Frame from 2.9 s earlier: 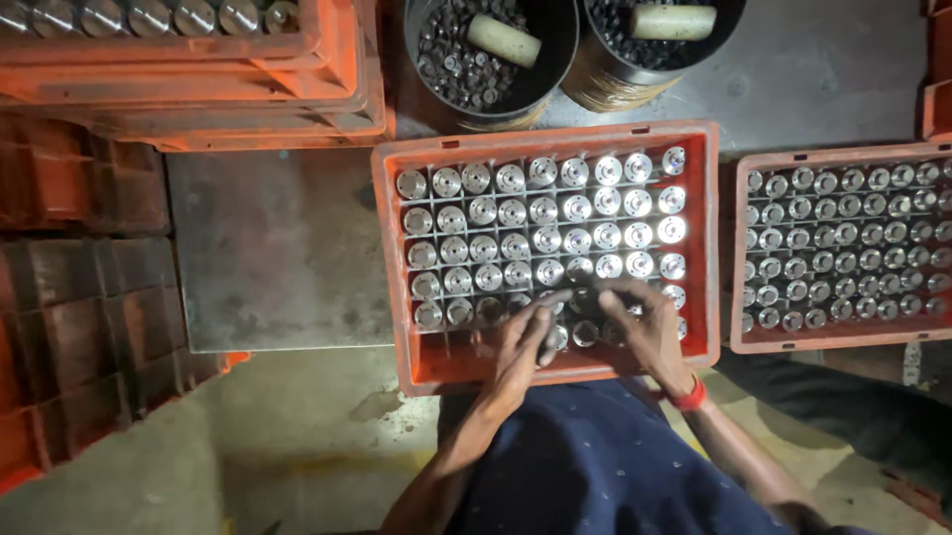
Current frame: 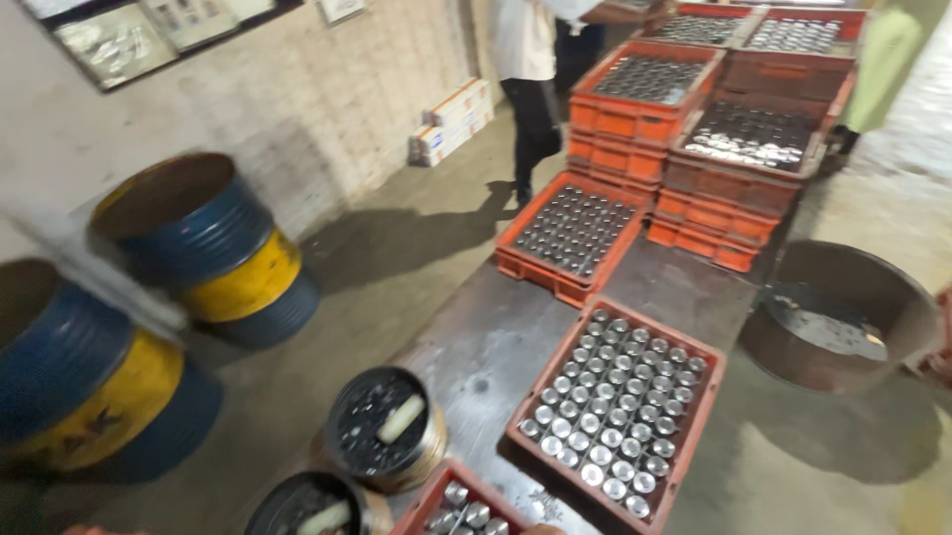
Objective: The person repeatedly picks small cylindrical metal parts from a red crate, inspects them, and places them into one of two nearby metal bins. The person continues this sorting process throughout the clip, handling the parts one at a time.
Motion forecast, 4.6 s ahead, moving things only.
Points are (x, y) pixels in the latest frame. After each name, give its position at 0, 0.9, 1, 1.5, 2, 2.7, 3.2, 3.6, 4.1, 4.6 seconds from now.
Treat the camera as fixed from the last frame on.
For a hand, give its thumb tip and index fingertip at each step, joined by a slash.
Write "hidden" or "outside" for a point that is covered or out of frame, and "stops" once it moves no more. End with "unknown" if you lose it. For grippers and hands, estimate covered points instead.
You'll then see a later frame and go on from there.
left hand: (413, 499)/(407, 506) outside outside outside outside outside outside outside outside outside

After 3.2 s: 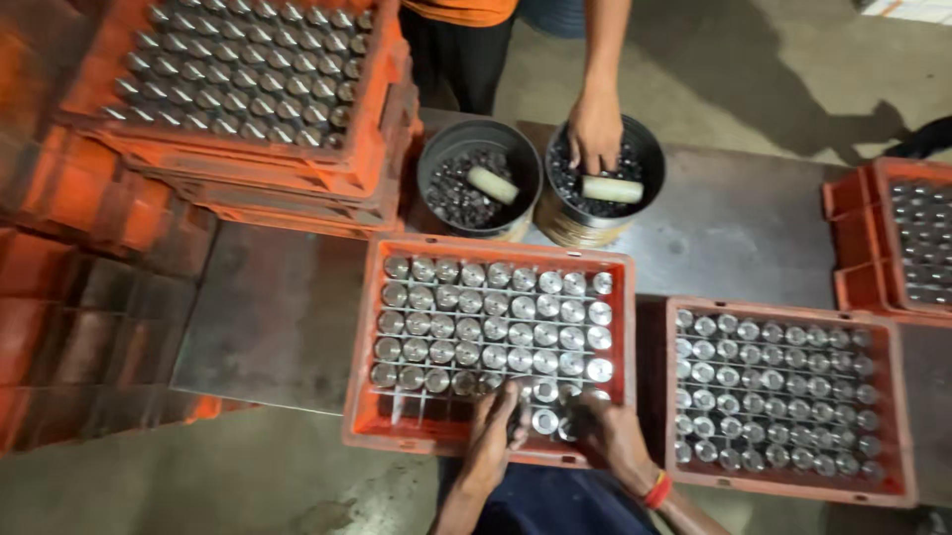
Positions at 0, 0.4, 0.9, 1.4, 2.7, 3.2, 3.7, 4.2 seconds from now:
handful of small dark metal parts: (515, 421) (552, 441) (524, 423) (540, 428) (539, 441) (546, 450) (539, 454) (450, 419)
small shiny metal cylinder: hidden hidden hidden hidden (599, 444) (602, 451) (562, 442) (513, 376)
left hand: (516, 385)/(527, 393) (568, 417)/(570, 386) (520, 390)/(527, 396) (549, 396)/(549, 388) (547, 415)/(561, 406) (530, 420)/(545, 423) (536, 424)/(545, 412) (434, 409)/(441, 398)
right hand: (577, 422)/(579, 415) (573, 430)/(565, 411) (596, 418)/(587, 397) (570, 427)/(572, 401) (605, 419)/(608, 404) (617, 477)/(613, 460) (566, 444)/(561, 418) (487, 383)/(485, 366)

